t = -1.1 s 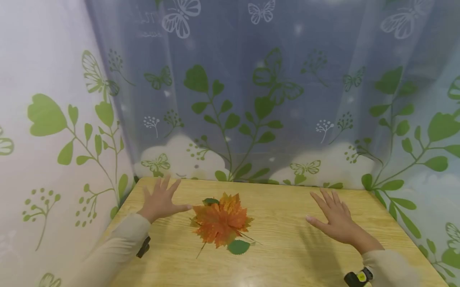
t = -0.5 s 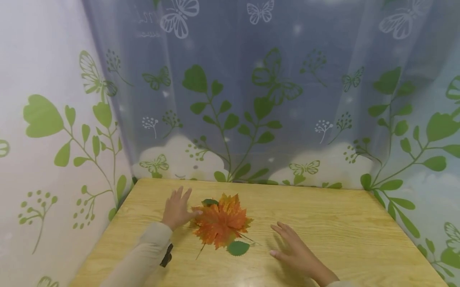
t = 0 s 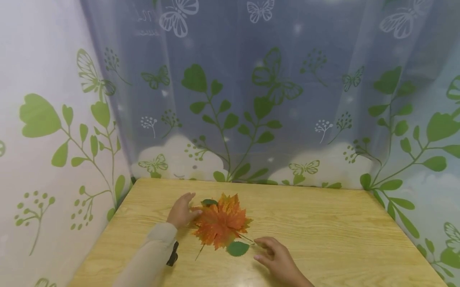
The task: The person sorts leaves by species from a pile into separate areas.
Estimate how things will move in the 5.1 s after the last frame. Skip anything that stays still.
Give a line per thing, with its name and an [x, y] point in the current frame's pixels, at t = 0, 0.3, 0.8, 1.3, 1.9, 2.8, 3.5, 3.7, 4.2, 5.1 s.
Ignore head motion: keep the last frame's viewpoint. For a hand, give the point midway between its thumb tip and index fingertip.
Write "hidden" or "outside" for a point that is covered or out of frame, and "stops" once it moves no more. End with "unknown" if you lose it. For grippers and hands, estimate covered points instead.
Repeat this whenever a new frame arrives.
green oval leaf: [237, 249] [237, 249] [237, 249] [237, 249] [237, 249] [237, 248] [237, 250] [237, 250] [242, 234] [270, 215]
right hand: [253, 242] [251, 242] [251, 243] [250, 243] [250, 244] [251, 245] [251, 246] [251, 246] [255, 234] [281, 219]

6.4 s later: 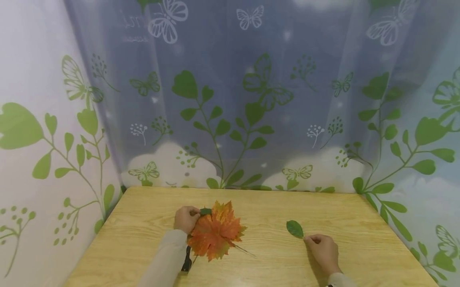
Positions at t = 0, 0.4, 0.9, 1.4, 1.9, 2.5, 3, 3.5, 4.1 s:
dark green oval leaf: [205, 211] [205, 211] [205, 211] [201, 205] [213, 191] [249, 206] [268, 220] [277, 228] [281, 228]
left hand: [202, 210] [202, 210] [201, 209] [197, 200] [210, 190] [241, 200] [261, 213] [270, 221] [272, 223]

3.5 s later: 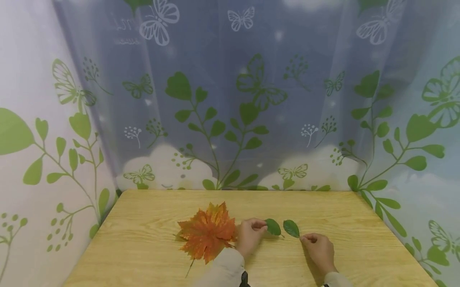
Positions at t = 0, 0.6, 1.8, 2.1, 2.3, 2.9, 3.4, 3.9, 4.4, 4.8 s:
dark green oval leaf: [273, 227] [277, 227] [281, 232] [282, 232] [282, 232] [284, 230] stops
left hand: [266, 221] [268, 223] [274, 227] [273, 226] [273, 227] [275, 223] [279, 226] [279, 226] [279, 225] [273, 217]

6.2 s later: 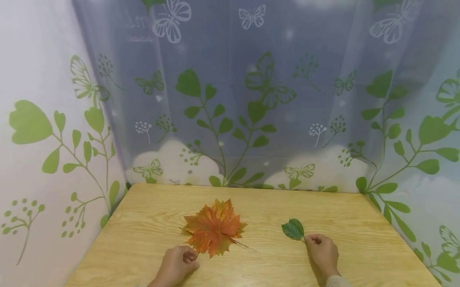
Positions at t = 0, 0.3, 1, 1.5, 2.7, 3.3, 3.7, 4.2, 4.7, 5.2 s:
orange maple leaf: [216, 225] [216, 225] [216, 225] [216, 225] [214, 225] [219, 220] [220, 220] [220, 220] [221, 220] [231, 207]
red-orange maple leaf: [209, 244] [209, 244] [210, 244] [210, 244] [210, 244] [213, 240] [215, 240] [215, 240] [215, 239] [216, 234]
left hand: [200, 254] [201, 253] [199, 252] [198, 252] [199, 252] [200, 250] [205, 244] [201, 247] [198, 247] [202, 247]
right hand: [304, 234] [303, 233] [304, 234] [304, 232] [236, 239] [240, 237] [240, 237] [239, 237] [240, 237] [251, 225]

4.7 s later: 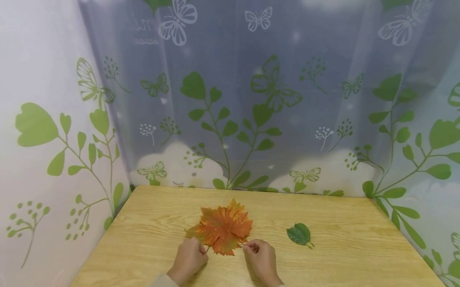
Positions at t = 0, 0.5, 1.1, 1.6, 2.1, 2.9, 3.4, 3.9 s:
orange maple leaf: [226, 225] [237, 212] [278, 215] [294, 224] [325, 228] [341, 232] [351, 235] [351, 235]
red-orange maple leaf: [219, 243] [220, 237] [220, 230] stops
right hand: [244, 241] [255, 230] [293, 238] [310, 246] [338, 250] unknown

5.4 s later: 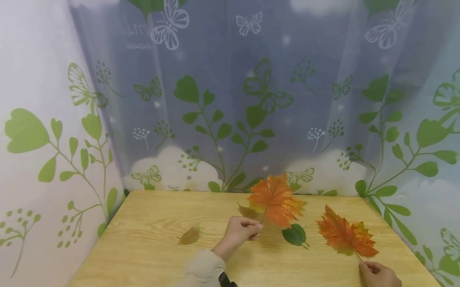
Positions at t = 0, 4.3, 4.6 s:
orange maple leaf: [346, 234] [357, 240] [358, 240]
red-orange maple leaf: [277, 201] [331, 232] [331, 232]
left hand: [261, 221] [341, 274] [314, 252]

